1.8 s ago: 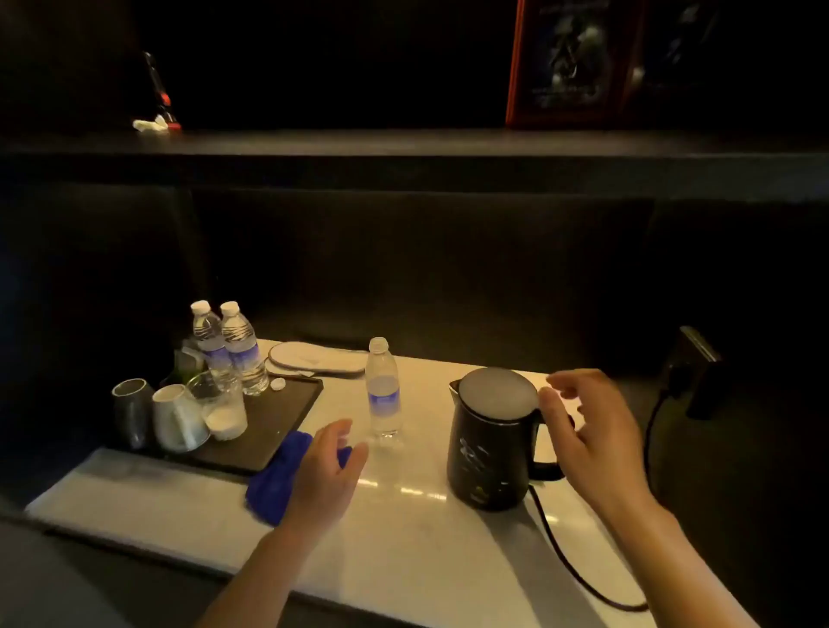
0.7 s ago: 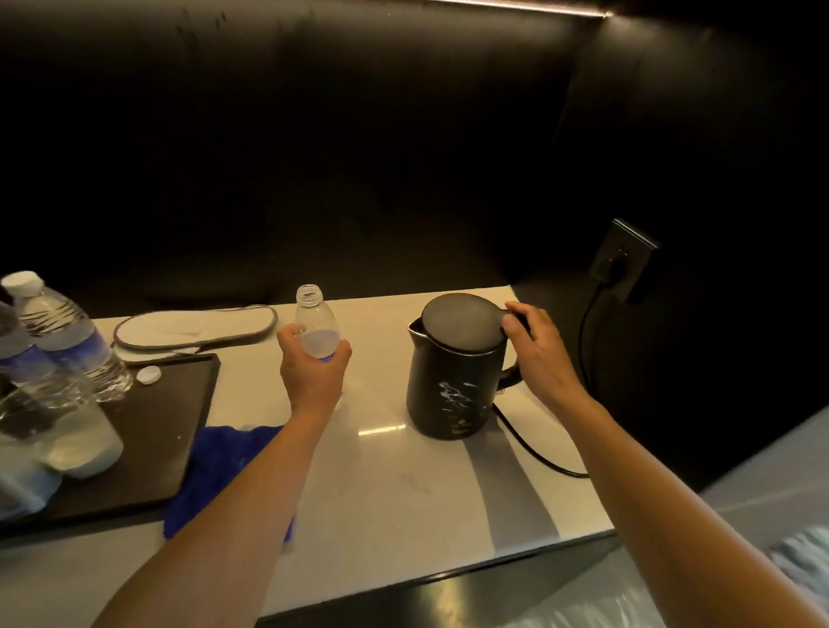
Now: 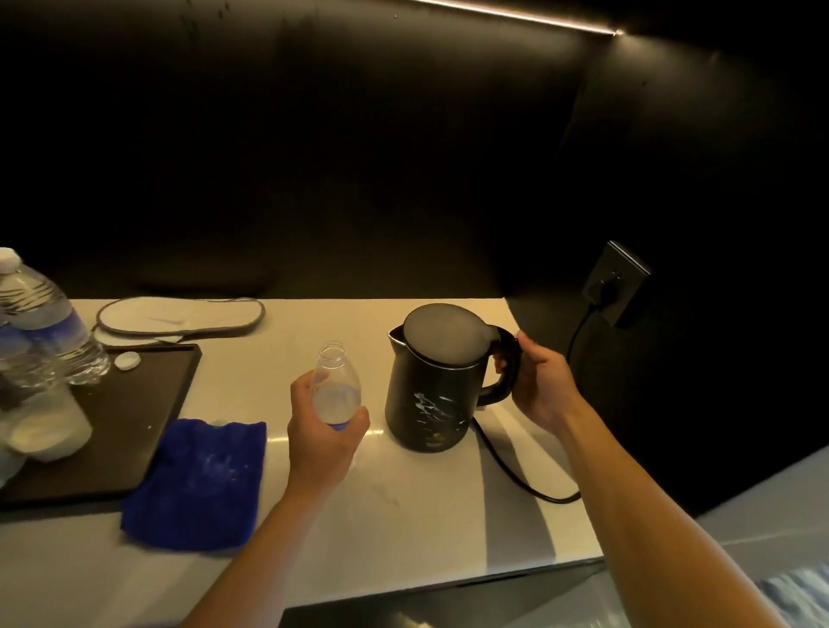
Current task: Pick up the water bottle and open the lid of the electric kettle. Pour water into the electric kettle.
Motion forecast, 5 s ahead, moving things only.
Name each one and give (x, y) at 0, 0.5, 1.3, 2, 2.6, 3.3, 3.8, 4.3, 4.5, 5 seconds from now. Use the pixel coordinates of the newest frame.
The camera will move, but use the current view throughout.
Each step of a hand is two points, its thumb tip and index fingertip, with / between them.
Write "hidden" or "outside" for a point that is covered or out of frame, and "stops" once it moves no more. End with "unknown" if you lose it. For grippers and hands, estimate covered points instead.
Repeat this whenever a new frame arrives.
uncapped clear water bottle with blue label: (337, 404) (339, 404) (348, 360) (353, 340) (352, 317) (363, 286) (372, 284) (381, 283) (351, 298) (291, 334)
left hand: (366, 410)/(324, 371) (369, 405)/(323, 373) (373, 358)/(331, 321) (404, 344)/(386, 302) (403, 332)/(389, 289) (407, 311)/(403, 263) unknown
right hand: (515, 337)/(495, 348) (515, 341)/(498, 352) (497, 324)/(486, 300) (503, 320)/(484, 307) (505, 321)/(486, 302) (504, 320)/(489, 299) (501, 319)/(488, 297) (502, 321)/(490, 296) (503, 320)/(489, 297) (504, 322)/(486, 311)

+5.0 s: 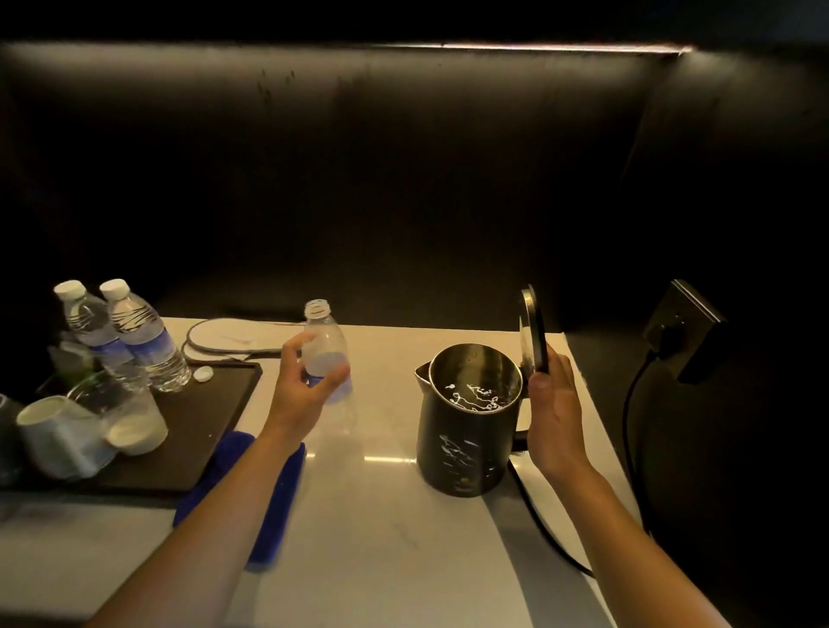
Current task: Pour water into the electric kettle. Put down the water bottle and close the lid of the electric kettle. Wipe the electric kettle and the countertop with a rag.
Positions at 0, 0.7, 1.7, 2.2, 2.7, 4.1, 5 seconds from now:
uncapped clear water bottle with blue label: (326, 363) (332, 382) stops
blue rag: (238, 495) (238, 495) (238, 495) (238, 495) (242, 495) (449, 447) (442, 428)
left hand: (348, 368)/(318, 334) (356, 392)/(317, 355) (457, 408)/(442, 371) (403, 431)/(382, 392) (294, 491)/(293, 450) (485, 442)/(439, 425) (413, 415)/(412, 395)
right hand: (532, 367)/(521, 351) (534, 369)/(525, 347) (468, 374)/(474, 324) (461, 384)/(466, 332) (449, 384)/(462, 331) (453, 369)/(483, 338) (461, 366)/(474, 332)

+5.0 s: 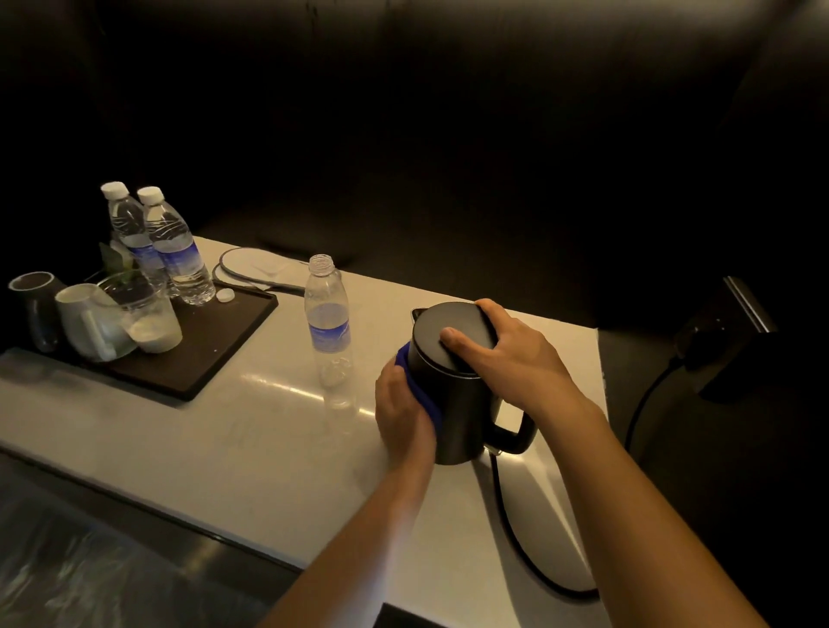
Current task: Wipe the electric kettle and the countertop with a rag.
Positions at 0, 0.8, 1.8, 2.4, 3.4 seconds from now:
black electric kettle with hinged lid: (455, 383) (453, 379) (441, 383) (450, 388) (441, 392)
blue rag: (418, 388) (422, 365) (391, 368) (401, 390) (194, 429)
left hand: (393, 369)/(399, 351) (412, 358)/(404, 332) (426, 331)/(447, 352) (392, 366)/(418, 366) (254, 432)/(258, 390)
right hand: (445, 326)/(477, 298) (452, 336)/(461, 297) (447, 337)/(454, 298) (447, 335)/(456, 296) (453, 327)/(471, 301)

